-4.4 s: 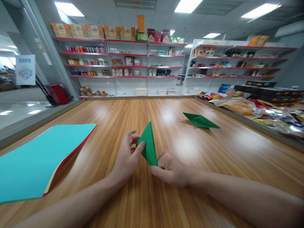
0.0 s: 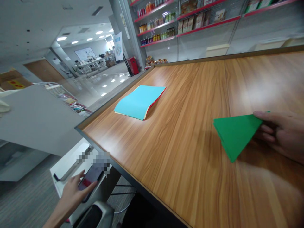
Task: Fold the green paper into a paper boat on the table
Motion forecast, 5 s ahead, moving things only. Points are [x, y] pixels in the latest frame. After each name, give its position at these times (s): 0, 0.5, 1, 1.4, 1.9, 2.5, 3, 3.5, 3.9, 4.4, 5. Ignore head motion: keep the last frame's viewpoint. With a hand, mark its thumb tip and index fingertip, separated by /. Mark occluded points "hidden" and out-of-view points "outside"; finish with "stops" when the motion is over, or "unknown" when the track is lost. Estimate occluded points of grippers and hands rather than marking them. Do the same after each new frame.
green paper being folded: [236, 133] [233, 134] [230, 135] [297, 108] [281, 105] [295, 103] [243, 87] outside outside [303, 95] outside
left hand: [94, 180]/[85, 172] [99, 184]/[90, 170] unknown
right hand: [250, 113]/[270, 128] [247, 114]/[263, 129] [253, 114]/[269, 136] [288, 103]/[295, 123] [289, 100]/[289, 122] [295, 100]/outside outside [293, 100]/outside outside outside outside

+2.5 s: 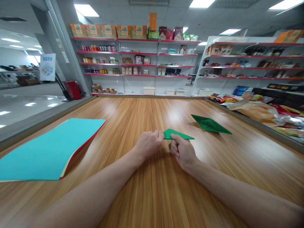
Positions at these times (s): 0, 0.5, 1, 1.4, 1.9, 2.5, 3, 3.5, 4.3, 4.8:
green paper being folded: [173, 134] [154, 123] [179, 135] [180, 133] [172, 131] [173, 129] [173, 131] [171, 132] [171, 139] [167, 142]
left hand: [158, 137]/[158, 138] [147, 132]/[145, 135] [157, 136]/[160, 131] [165, 131]/[164, 140] [172, 136]/[164, 152] [169, 132]/[161, 148] [172, 136]/[171, 151] [167, 136]/[166, 143] [172, 148]/[173, 130] [172, 149]/[171, 135]
right hand: [171, 134]/[178, 148] [186, 126]/[190, 138] [171, 134]/[178, 148] [173, 131]/[180, 148] [172, 131]/[183, 145] [179, 132]/[184, 141] [175, 131]/[182, 146] [176, 128]/[184, 142] [170, 139]/[178, 154] [175, 133]/[180, 145]

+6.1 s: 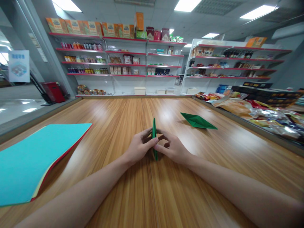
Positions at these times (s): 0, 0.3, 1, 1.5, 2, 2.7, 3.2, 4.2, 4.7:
green paper being folded: [155, 137] [155, 138] [153, 136] [159, 144] [161, 142] [163, 137] [163, 136] [158, 142] [159, 142]
left hand: [159, 139]/[160, 129] [157, 141]/[160, 131] [153, 135]/[158, 132] [158, 142]/[162, 139] [157, 139]/[160, 144] [153, 136]/[160, 141] [152, 135]/[160, 143] [163, 151]/[158, 155] [166, 149]/[161, 153]
right hand: [155, 146]/[153, 130] [156, 145]/[154, 129] [157, 147]/[157, 126] [154, 171]/[165, 122] [155, 164]/[167, 120] [159, 150]/[166, 124] [161, 144]/[167, 124] [161, 138]/[160, 125] [161, 134]/[161, 133]

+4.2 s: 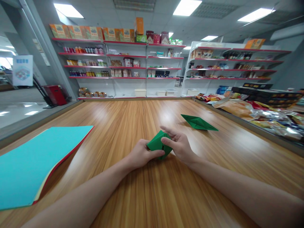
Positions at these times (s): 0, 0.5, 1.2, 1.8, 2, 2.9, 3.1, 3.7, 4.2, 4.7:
green paper being folded: [159, 144] [160, 144] [160, 139] [155, 142] [155, 143] [158, 139] [157, 142] [156, 136] stops
left hand: [164, 153]/[159, 157] [167, 151]/[161, 155] [161, 140]/[159, 143] [155, 133]/[153, 138] [154, 133]/[153, 139] [161, 137]/[160, 144] [161, 140]/[159, 147] [157, 135]/[156, 138] [158, 139]/[155, 141] [154, 140]/[157, 141]
right hand: [162, 139]/[160, 127] [162, 136]/[161, 135] [165, 132]/[167, 137] [159, 143]/[163, 151] [159, 143]/[163, 153] [159, 144]/[163, 158] [157, 146]/[163, 160] [161, 137]/[164, 153] [159, 140]/[163, 155] [159, 139]/[163, 157]

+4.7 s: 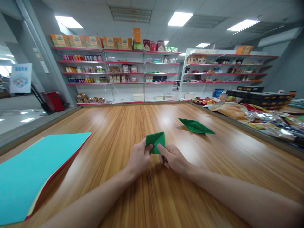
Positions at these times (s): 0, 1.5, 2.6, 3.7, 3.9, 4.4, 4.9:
green paper being folded: [155, 142] [162, 149] [151, 163] [153, 169] [149, 153] [149, 153] [155, 147]
left hand: [152, 145]/[155, 147] [160, 145]/[158, 154] [142, 133]/[143, 153] [155, 136]/[150, 156] [152, 136]/[147, 148] [148, 136]/[149, 147] [153, 143]/[153, 144]
right hand: [157, 145]/[162, 163] [164, 140]/[165, 157] [148, 172]/[156, 185] [150, 183]/[164, 194] [155, 155]/[165, 172] [153, 153]/[158, 153] [158, 145]/[163, 162]

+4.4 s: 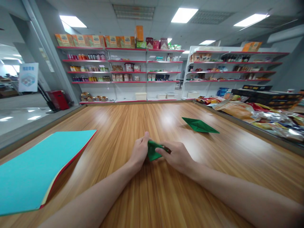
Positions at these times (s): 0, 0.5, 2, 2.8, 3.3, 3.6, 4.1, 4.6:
green paper being folded: [153, 150] [159, 144] [158, 139] [160, 146] [161, 146] [159, 141] [160, 144] [155, 150]
left hand: [153, 134]/[153, 144] [158, 141]/[157, 142] [158, 141]/[156, 138] [162, 146]/[162, 145] [165, 145]/[163, 143] [162, 141]/[164, 136] [159, 139]/[159, 142] [159, 140]/[159, 145]
right hand: [157, 150]/[162, 150] [162, 142]/[167, 159] [164, 141]/[166, 127] [156, 156]/[155, 146] [156, 154]/[161, 163] [159, 147]/[159, 143] [163, 145]/[168, 149] [158, 155]/[156, 148]

